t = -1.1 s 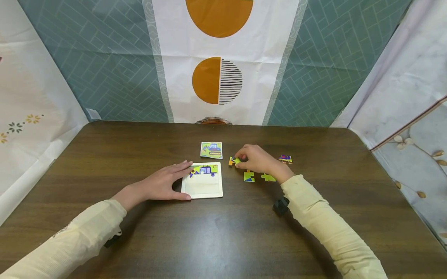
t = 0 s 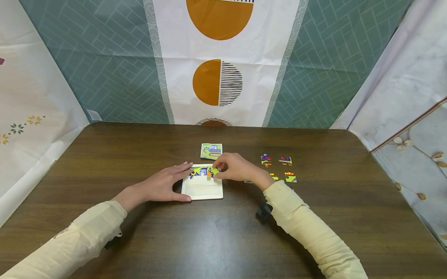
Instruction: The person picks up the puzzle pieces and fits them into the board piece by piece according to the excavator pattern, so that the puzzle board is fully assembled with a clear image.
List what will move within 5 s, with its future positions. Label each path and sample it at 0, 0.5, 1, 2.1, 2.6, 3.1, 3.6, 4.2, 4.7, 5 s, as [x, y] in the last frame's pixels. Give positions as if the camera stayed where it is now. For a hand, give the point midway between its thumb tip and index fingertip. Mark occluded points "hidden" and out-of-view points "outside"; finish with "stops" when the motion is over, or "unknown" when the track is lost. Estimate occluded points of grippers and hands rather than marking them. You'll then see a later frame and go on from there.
green and orange puzzle piece: [213, 172] [205, 174] [197, 181] [192, 180] stops
right hand: [212, 174] [204, 176] [197, 182] [191, 182] [191, 182] [191, 182] [192, 181] stops

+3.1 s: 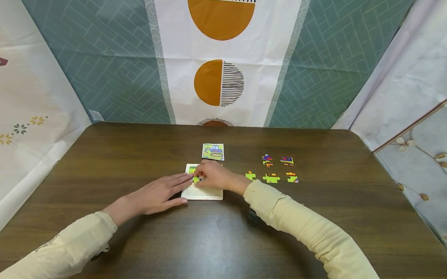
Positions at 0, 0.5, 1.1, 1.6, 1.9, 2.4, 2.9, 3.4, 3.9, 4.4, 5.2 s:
right hand: [193, 182] [193, 181] [193, 181] [194, 180] [195, 179] [200, 170] [217, 161] [238, 151] [253, 152] [264, 157] [268, 161]

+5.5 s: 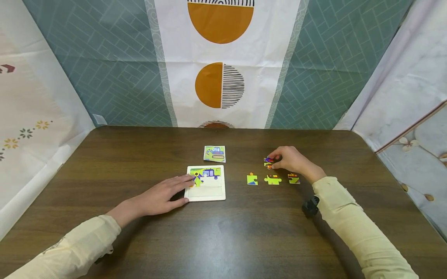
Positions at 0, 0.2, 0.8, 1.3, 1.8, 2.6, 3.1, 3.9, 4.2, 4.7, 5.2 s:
purple, red and orange puzzle piece: [269, 163] [269, 162] [266, 163] [259, 164] [249, 167] [235, 170] [226, 173] [213, 179] [209, 181] [205, 181] [204, 181]
right hand: [268, 163] [269, 162] [265, 162] [259, 164] [248, 167] [234, 171] [224, 173] [211, 180] [208, 182] [204, 182] [204, 181]

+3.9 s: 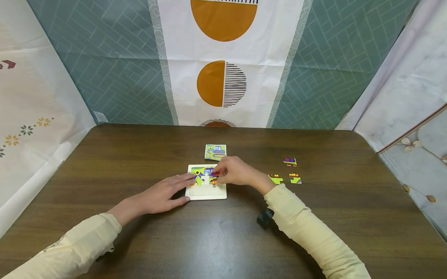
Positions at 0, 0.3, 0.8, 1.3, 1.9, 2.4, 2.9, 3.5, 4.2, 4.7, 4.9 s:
purple, red and orange puzzle piece: [214, 178] [211, 180] [207, 180] stops

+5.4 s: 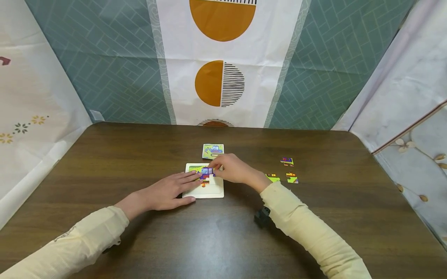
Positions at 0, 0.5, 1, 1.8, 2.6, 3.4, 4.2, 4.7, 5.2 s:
purple striped puzzle piece: [287, 161] [287, 161] [287, 161] [287, 161] [287, 161] [288, 160] [287, 159] [274, 158] [262, 160]
right hand: [209, 170] [222, 164] [240, 156] [266, 149] [285, 155] [287, 161] [286, 161] [274, 161] [262, 163]

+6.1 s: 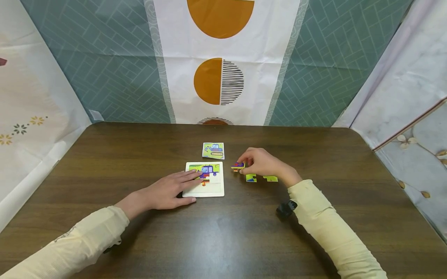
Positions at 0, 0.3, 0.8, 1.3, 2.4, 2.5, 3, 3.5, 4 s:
purple striped puzzle piece: [238, 167] [231, 169] [222, 172] [214, 176] stops
right hand: [238, 169] [230, 172] [221, 175] [213, 178] [211, 179] [212, 178] stops

